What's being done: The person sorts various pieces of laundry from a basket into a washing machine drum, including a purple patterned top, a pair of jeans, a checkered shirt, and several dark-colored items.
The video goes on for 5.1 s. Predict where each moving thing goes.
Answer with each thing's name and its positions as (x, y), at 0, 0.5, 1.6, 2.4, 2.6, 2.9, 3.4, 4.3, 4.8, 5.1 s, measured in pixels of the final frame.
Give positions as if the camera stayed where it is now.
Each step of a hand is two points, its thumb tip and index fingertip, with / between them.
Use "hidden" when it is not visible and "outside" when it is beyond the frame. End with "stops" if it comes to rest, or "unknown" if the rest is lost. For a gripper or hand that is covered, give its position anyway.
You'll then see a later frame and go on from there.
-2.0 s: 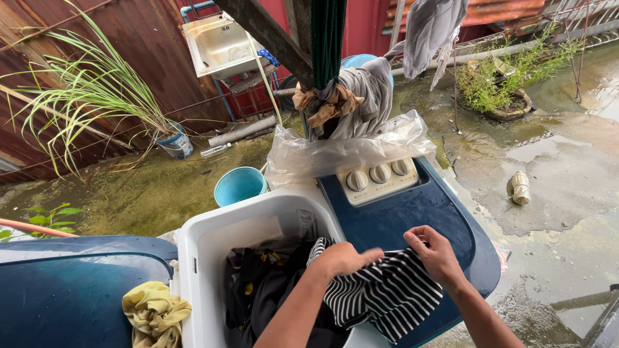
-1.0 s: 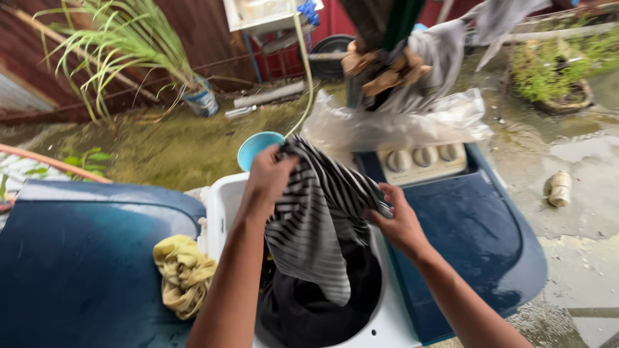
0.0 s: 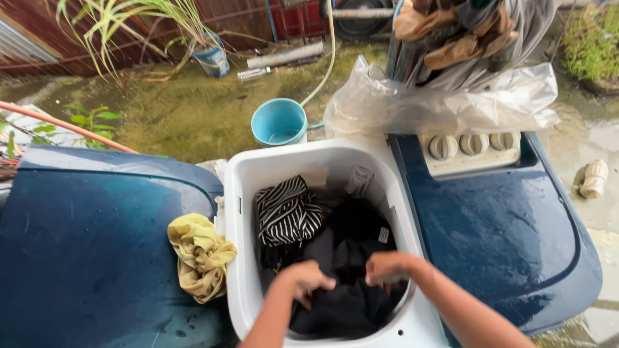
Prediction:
black garment: (346, 271) (320, 184) (298, 194) stops
purple and yellow patterned garment with white drawstring: hidden hidden (332, 262) (341, 226) (342, 217) (351, 196) (350, 210) (349, 244) (359, 250) (359, 248)
left hand: (314, 227)/(315, 228) (281, 130)/(289, 130) (333, 280)/(323, 273) (323, 203)/(327, 203) (311, 191)/(310, 185) (356, 238)/(343, 225) (321, 214)/(322, 216) (329, 188)/(332, 175) (347, 221)/(351, 225) (346, 223)/(352, 226)
right hand: (368, 273)/(371, 275) (388, 162)/(386, 165) (364, 226)/(358, 223) (351, 229)/(350, 212) (381, 196)/(369, 198) (385, 176)/(374, 179) (368, 194)/(369, 186) (339, 220)/(334, 224) (352, 223)/(346, 232) (367, 220)/(361, 224)

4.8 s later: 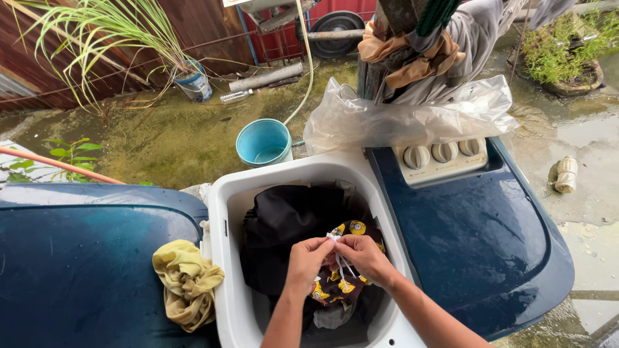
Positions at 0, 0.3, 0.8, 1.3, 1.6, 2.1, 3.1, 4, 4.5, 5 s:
purple and yellow patterned garment with white drawstring: (343, 269) (344, 267) (343, 269) (335, 267) (339, 265) (334, 271) (345, 282) (336, 300) (339, 302) (344, 297)
left hand: (330, 241)/(335, 245) (330, 244)/(336, 246) (326, 249)/(324, 251) (271, 246)/(267, 239) (249, 239)/(249, 230) (298, 216)/(301, 206) (300, 261)/(306, 274) (321, 266)/(327, 269) (327, 265)/(333, 266) (325, 262)/(333, 258)
right hand: (335, 243)/(331, 253) (349, 239)/(344, 243) (349, 237)/(344, 242) (379, 225)/(371, 225) (393, 212)/(387, 212) (348, 229)/(341, 227) (373, 217)/(370, 213) (334, 271)/(329, 268) (341, 265)/(340, 264) (334, 263)/(335, 275)

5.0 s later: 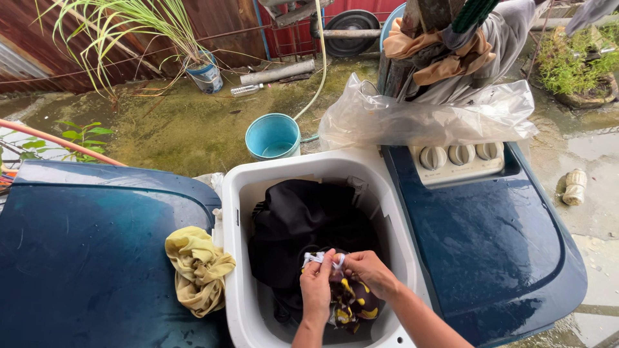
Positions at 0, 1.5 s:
purple and yellow patterned garment with white drawstring: (346, 292) (319, 261)
left hand: (329, 256)/(337, 252) (212, 260)/(175, 265)
right hand: (338, 257)/(338, 270) (349, 241)/(356, 213)

